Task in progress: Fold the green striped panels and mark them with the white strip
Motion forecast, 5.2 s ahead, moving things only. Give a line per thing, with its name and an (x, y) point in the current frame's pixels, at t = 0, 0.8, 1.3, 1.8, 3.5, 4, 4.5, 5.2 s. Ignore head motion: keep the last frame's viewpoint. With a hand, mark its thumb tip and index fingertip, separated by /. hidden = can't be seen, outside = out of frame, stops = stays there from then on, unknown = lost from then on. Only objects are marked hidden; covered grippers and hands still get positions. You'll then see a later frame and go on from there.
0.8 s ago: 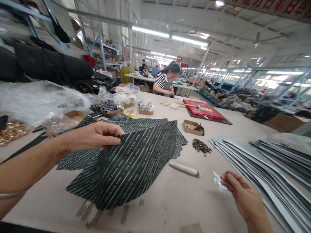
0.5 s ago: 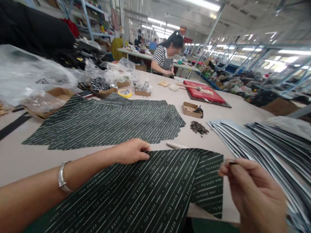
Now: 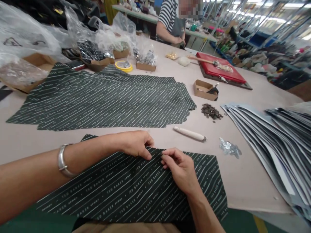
green striped fabric panel with white strip: (136, 184) (139, 182) (147, 178) (147, 182) hidden hidden hidden (144, 173)
small dark metal fastener: (162, 153) (157, 156) (158, 158) (157, 155) hidden hidden hidden hidden
small silver backing plate: hidden hidden hidden hidden hidden hidden (219, 132) (225, 136)
left hand: (149, 159)/(147, 157) (151, 158)/(151, 159) (148, 152)/(152, 157) (150, 154)/(145, 162) unknown
right hand: (163, 155)/(161, 156) (160, 158)/(157, 157) (161, 160)/(158, 160) (160, 158)/(157, 157) (226, 139)/(222, 135) (223, 139)/(216, 134) (224, 137)/(218, 132) (227, 134)/(228, 131)

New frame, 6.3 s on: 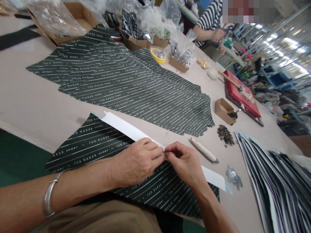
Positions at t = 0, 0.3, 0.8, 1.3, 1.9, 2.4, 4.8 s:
green striped fabric panel with white strip: (131, 87) (131, 87) (131, 87) (131, 87) (131, 87) (131, 87) (137, 100)
white-handled hand tool: (204, 150) (204, 150) (219, 148) (192, 161) (196, 160) (174, 136) (198, 137)
left hand: (159, 163)/(164, 159) (159, 163)/(166, 157) (158, 162)/(163, 158) (158, 163)/(167, 157) (160, 162)/(165, 158) (157, 164)/(161, 161) (159, 120)/(164, 113)
right hand: (170, 154)/(165, 154) (172, 151)/(167, 150) (217, 146)/(218, 143) (220, 149)/(208, 168) (199, 148)/(196, 168) (162, 119)/(174, 138) unknown

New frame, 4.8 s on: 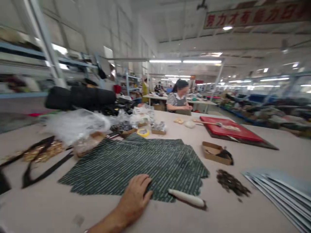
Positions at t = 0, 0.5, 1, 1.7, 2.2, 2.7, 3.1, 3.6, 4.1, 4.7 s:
green striped fabric panel with white strip: (136, 170) (131, 179) (117, 174) (123, 186) (112, 184) outside outside outside outside outside
small dark metal fastener: hidden hidden (233, 193) (239, 201) (260, 222) outside outside outside outside outside
left hand: (145, 191)/(149, 181) (148, 197)/(147, 196) (127, 177)/(130, 170) (129, 171)/(127, 166) (116, 167)/(114, 165) (81, 221)/(83, 216) outside outside outside outside

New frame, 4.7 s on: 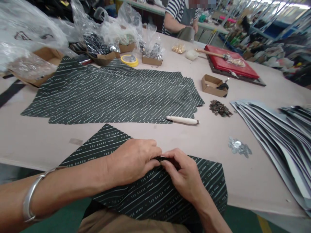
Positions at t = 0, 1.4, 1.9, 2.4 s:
green striped fabric panel with white strip: (143, 181) (161, 163) (159, 165) (158, 167)
small silver backing plate: hidden hidden (236, 149) (243, 149)
right hand: (164, 161)/(161, 160) (216, 159)/(211, 155) (238, 153)/(231, 151) (250, 146)/(241, 154)

